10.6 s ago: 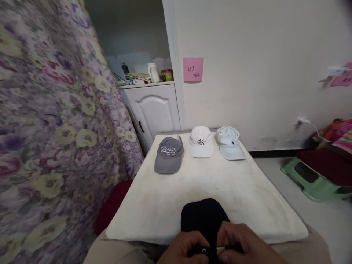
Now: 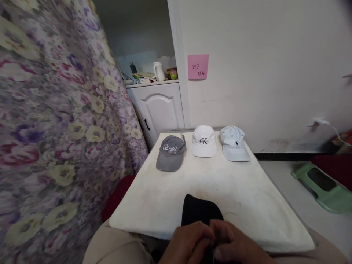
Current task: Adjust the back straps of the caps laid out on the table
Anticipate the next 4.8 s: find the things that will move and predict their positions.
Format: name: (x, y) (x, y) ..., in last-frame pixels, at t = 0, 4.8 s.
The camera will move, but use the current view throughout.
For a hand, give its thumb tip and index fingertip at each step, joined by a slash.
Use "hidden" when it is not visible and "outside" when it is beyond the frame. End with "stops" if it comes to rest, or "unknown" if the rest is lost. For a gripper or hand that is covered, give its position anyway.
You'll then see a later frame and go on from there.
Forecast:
dark navy baseball cap: (200, 217) (200, 185)
left hand: (207, 238)/(214, 244) (180, 180)/(184, 178)
right hand: (219, 262)/(216, 244) (230, 189)/(224, 186)

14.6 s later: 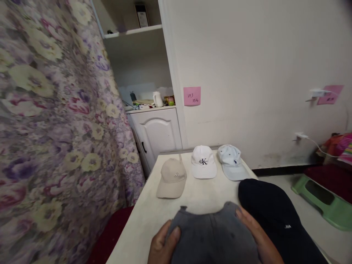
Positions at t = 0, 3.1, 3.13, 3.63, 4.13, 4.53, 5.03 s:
gray baseball cap with white lettering: (212, 238) (209, 261) (209, 261) outside (211, 263) stops
right hand: (237, 212)/(231, 207) outside (215, 262)/outside (227, 239)/(223, 252) (218, 249)/(222, 262) (215, 250)/outside (215, 255)/outside

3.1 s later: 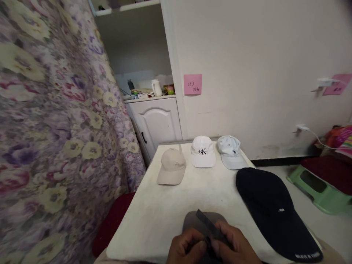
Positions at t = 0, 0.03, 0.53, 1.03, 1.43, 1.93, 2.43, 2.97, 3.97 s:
right hand: (210, 241)/(211, 245) (210, 238)/(213, 244) (222, 219)/(218, 230) (214, 228)/(216, 239) (211, 228)/(217, 242) (211, 233)/(219, 248) (211, 238)/(218, 251) (211, 241)/(215, 246) (215, 239)/(214, 241)

